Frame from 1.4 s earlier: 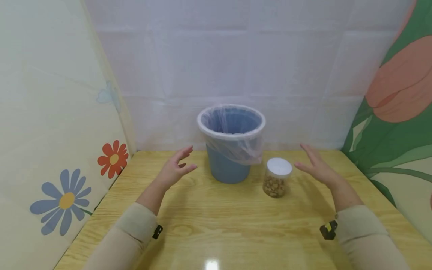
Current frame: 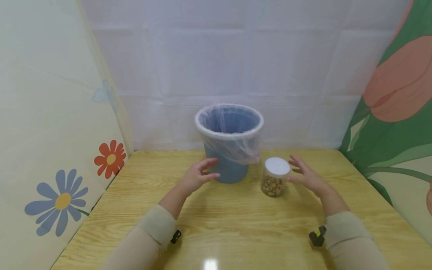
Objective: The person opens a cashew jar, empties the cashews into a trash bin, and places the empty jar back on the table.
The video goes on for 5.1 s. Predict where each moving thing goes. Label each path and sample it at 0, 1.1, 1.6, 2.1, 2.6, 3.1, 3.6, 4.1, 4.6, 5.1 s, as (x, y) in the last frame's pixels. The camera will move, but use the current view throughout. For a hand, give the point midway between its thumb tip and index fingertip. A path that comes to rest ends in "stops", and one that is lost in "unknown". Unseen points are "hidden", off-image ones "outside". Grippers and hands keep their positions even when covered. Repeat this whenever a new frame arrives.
left hand: (211, 167) (236, 172) (243, 173) (249, 170) (256, 170) (263, 171) (263, 171) (263, 173) (263, 172) (263, 168)

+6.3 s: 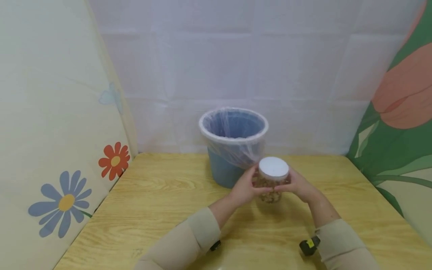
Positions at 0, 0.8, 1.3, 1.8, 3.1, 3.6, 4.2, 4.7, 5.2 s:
clear plastic cashew jar: (271, 182) (263, 185) (258, 187) (257, 186) (259, 188) (258, 189) (258, 192) stops
white round jar lid: (273, 167) (265, 169) (260, 170) (258, 169) (259, 170) (257, 171) (257, 174) stops
left hand: (261, 175) (253, 177) (249, 179) (247, 178) (246, 174) (246, 171) (248, 173) (249, 175) (250, 177)
right hand: (267, 175) (259, 177) (254, 181) (254, 182) (253, 182) (252, 182) (251, 185) stops

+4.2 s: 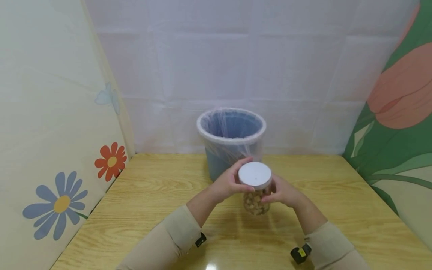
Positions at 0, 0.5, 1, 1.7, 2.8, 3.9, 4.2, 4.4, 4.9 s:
white round jar lid: (255, 174) (255, 175) (255, 177) (255, 176) (254, 175) (255, 179) stops

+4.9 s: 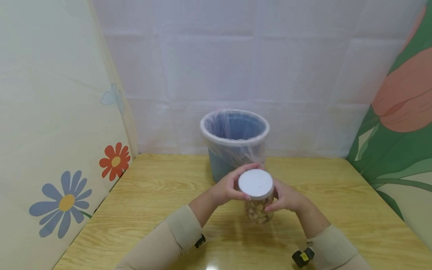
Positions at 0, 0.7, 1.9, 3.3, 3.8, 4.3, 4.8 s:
clear plastic cashew jar: (258, 201) (257, 197) (259, 195) (257, 191) (258, 188) (258, 193) (259, 198)
white round jar lid: (256, 183) (257, 181) (258, 179) (257, 176) (258, 172) (258, 175) (258, 180)
left hand: (248, 180) (248, 179) (241, 175) (246, 175) (246, 171) (244, 174) (243, 175)
right hand: (252, 193) (252, 190) (253, 188) (251, 186) (251, 182) (253, 186) (253, 190)

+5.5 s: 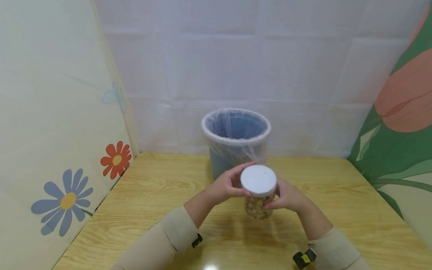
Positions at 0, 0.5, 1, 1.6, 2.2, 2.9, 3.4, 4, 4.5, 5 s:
clear plastic cashew jar: (259, 197) (257, 193) (257, 190) (256, 188) (258, 193) (257, 198) (256, 194) (257, 190) (257, 189) (259, 195)
right hand: (254, 190) (252, 187) (252, 184) (251, 182) (254, 187) (251, 192) (252, 189) (251, 184) (252, 183) (254, 189)

